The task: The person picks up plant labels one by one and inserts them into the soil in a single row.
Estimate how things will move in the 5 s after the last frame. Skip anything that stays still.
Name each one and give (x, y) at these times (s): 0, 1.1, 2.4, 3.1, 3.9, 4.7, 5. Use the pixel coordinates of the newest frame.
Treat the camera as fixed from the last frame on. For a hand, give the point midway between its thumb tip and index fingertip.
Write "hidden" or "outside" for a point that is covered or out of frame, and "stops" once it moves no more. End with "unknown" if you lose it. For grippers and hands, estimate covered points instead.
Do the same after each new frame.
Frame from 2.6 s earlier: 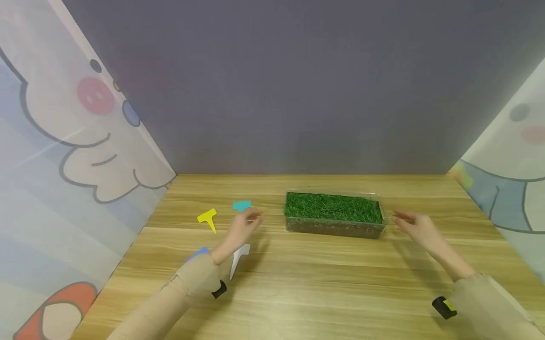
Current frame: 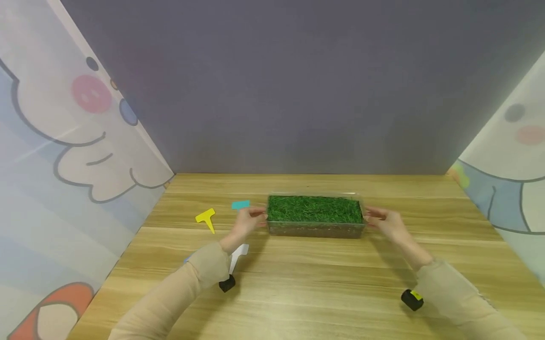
left hand: (265, 215) (258, 216) (241, 208) (239, 210) (238, 210) (235, 202) (236, 198)

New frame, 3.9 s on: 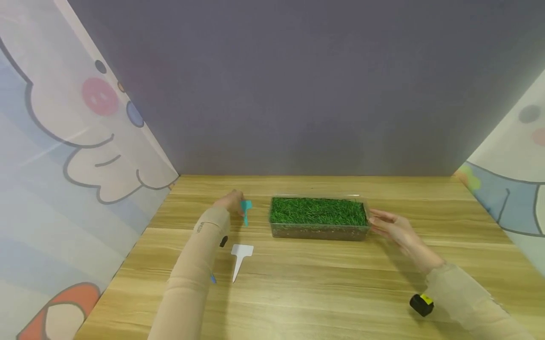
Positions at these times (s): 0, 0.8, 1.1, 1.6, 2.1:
teal plant label: (246, 208) (244, 206) (245, 203) (247, 196) (254, 190)
left hand: (241, 212) (239, 204) (240, 199) (242, 192) (251, 184)

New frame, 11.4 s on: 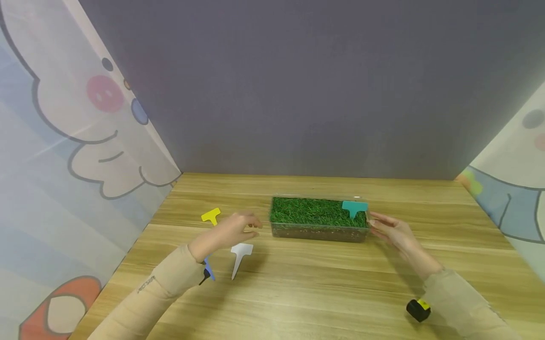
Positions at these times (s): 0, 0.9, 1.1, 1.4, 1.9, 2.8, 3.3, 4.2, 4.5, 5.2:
white plant label: (240, 253) (240, 253) (240, 253) (240, 253) (240, 253) (242, 252) (239, 250) (244, 234) (249, 231) (263, 218)
left hand: (258, 237) (243, 255) (243, 256) (241, 256) (241, 257) (239, 258) (235, 254) (239, 234) (245, 229) (259, 216)

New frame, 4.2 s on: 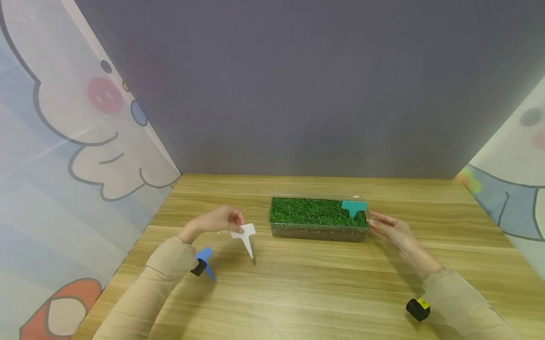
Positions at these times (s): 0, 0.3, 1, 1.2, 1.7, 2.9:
white plant label: (244, 235) (249, 231) (262, 219) (268, 213) (280, 203) hidden
left hand: (239, 234) (245, 230) (259, 217) (265, 212) (277, 202) unknown

